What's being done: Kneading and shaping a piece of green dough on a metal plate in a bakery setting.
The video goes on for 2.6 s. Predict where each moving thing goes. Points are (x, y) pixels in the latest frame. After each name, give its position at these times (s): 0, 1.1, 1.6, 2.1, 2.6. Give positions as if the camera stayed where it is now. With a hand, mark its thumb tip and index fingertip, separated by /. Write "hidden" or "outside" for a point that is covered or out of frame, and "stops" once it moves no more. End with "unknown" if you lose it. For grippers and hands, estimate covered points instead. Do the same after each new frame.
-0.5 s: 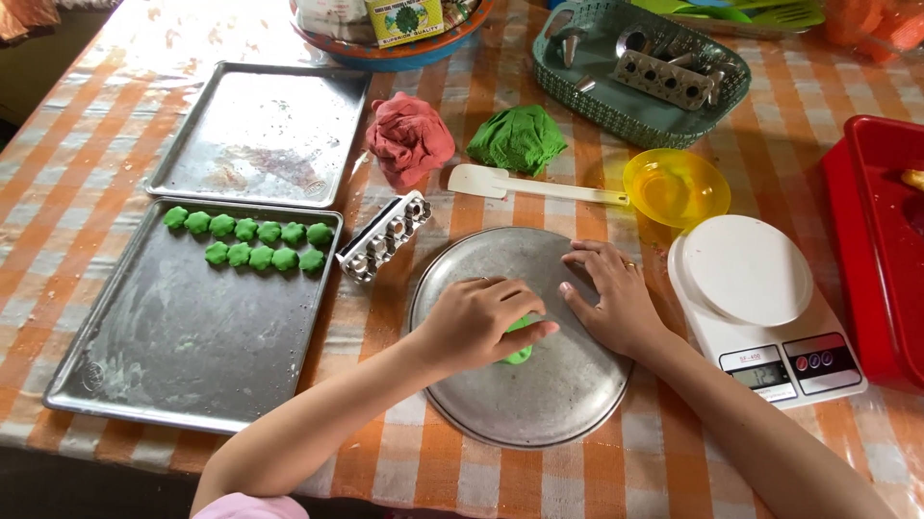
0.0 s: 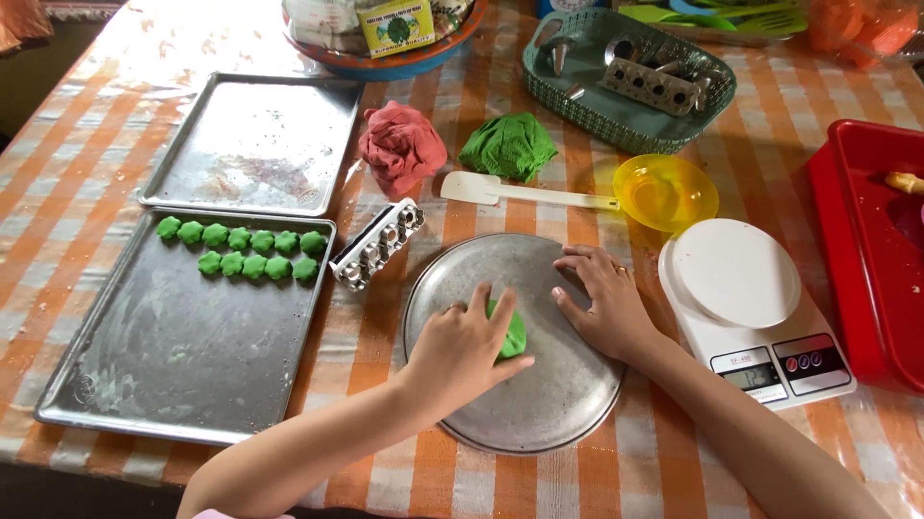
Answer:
small piece of green dough: (507, 332) (497, 352) (519, 360) (531, 361) hidden
left hand: (525, 363)/(510, 297) (479, 384)/(483, 332) (529, 364)/(552, 333) (548, 368)/(544, 336) (550, 364)/(545, 357)

